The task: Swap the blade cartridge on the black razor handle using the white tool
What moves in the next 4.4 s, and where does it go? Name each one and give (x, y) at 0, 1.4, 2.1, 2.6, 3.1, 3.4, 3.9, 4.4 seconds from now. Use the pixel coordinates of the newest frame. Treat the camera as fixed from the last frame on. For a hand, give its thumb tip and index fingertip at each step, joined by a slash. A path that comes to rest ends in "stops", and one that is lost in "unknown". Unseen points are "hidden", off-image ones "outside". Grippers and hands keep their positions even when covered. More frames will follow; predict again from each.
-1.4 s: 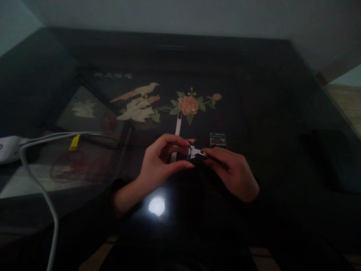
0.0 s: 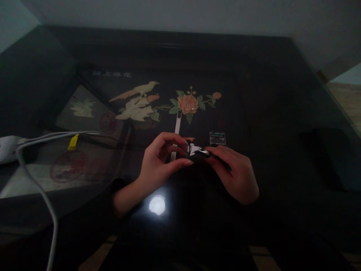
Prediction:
left hand: (194, 163)/(184, 145) (194, 169)/(196, 139) (193, 164)/(196, 139) (194, 165)/(195, 140) (194, 164)/(194, 140) (195, 167)/(193, 142) (195, 162)/(195, 138) (194, 162)/(196, 137)

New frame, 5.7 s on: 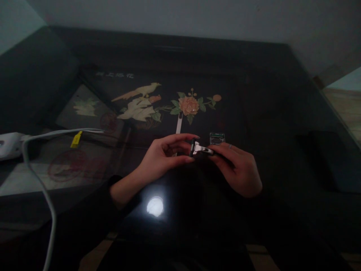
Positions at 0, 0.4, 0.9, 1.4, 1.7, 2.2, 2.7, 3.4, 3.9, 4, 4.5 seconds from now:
black and silver razor: (205, 151) (206, 151) (205, 153) (214, 144) (254, 132) (238, 142) (238, 134) (238, 131) stops
clear plastic cartridge case: (217, 139) (217, 139) (217, 139) (217, 139) (217, 139) (217, 139) (217, 139) (217, 139) (217, 140) (215, 141) (209, 147)
left hand: (196, 163)/(198, 139) (197, 163)/(198, 139) (195, 161)/(195, 141) (193, 155)/(196, 144) (193, 157)/(199, 151) (195, 160)/(202, 156) (195, 161)/(203, 157) (195, 163)/(204, 159) (197, 166)/(206, 163) (197, 166)/(206, 164) (197, 152)/(202, 145)
right hand: (211, 155)/(202, 150) (211, 155)/(202, 151) (206, 158)/(201, 155) (216, 149)/(211, 143) (251, 129)/(254, 117) (238, 139)/(240, 126) (239, 137)/(241, 122) (226, 142)/(225, 132) (216, 147)/(217, 135) (215, 148)/(214, 136) (214, 146)/(211, 141)

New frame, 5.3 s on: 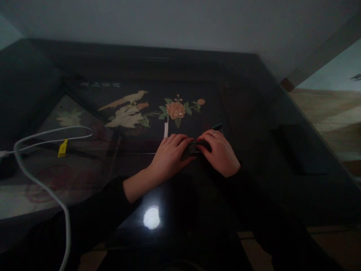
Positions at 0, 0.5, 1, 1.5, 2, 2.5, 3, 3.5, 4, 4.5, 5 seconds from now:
small blade cartridge: hidden hidden (199, 143) (202, 146) (197, 150) (199, 146) (196, 146) (198, 147) (198, 145) (197, 145) (195, 145)
left hand: (193, 156)/(193, 140) (192, 156)/(194, 140) (193, 157)/(194, 139) (198, 152)/(199, 140) (201, 153)/(196, 149) (197, 148)/(195, 143) (193, 151)/(199, 143) (196, 151)/(198, 145) (193, 146)/(195, 145) (189, 145)/(192, 145) (190, 145)/(192, 145)
right hand: (200, 144)/(196, 143) (198, 145)/(196, 144) (200, 141)/(198, 143) (203, 146)/(204, 146) (199, 149)/(197, 151) (202, 142)/(201, 145) (195, 145)/(197, 150) (194, 147)/(198, 151) (201, 144)/(203, 147) (200, 148)/(202, 150) (199, 147)/(199, 147)

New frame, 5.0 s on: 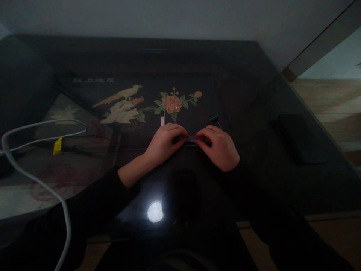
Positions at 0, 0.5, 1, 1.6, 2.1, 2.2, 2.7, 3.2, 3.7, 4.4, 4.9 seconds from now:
black and silver razor: (215, 122) (215, 122) (215, 122) (215, 122) (215, 122) (215, 122) (215, 122) (221, 131) (221, 127) (222, 130) (222, 133)
clear plastic cartridge case: (192, 143) (192, 143) (192, 143) (193, 141) (196, 140) (196, 140) (197, 142) (199, 143) (213, 143) (223, 138) (253, 123)
left hand: (186, 139)/(188, 139) (185, 139)/(189, 138) (185, 139)/(189, 138) (185, 139)/(189, 138) (186, 139)/(189, 138) (185, 138)/(189, 137) (194, 151)/(195, 132) (191, 149)/(197, 134) (201, 148)/(206, 132) (205, 141)/(208, 125) (187, 128)/(189, 122)
right hand: (196, 140)/(195, 140) (193, 138)/(194, 141) (193, 138)/(195, 139) (191, 145)/(194, 139) (191, 146)/(194, 139) (191, 146)/(194, 138) (221, 131)/(224, 127) (220, 135)/(219, 130) (219, 134)/(218, 130) (206, 144)/(201, 124) (235, 131)/(233, 114)

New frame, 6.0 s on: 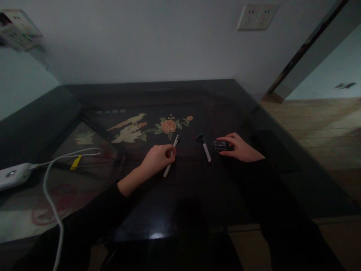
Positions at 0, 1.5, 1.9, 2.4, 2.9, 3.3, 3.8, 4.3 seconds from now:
slim white tool: (171, 156) (189, 145) stops
left hand: (174, 156)/(175, 155) (192, 143)/(192, 144) (191, 144)/(192, 145) (189, 144)/(191, 144) (190, 143)/(192, 144) stops
right hand: (221, 153)/(217, 140) (209, 149)/(211, 144) (216, 150)/(217, 141) (219, 151)/(218, 140) (219, 150)/(217, 139) (217, 150)/(216, 139) (217, 149)/(216, 139) (223, 135)/(224, 134)

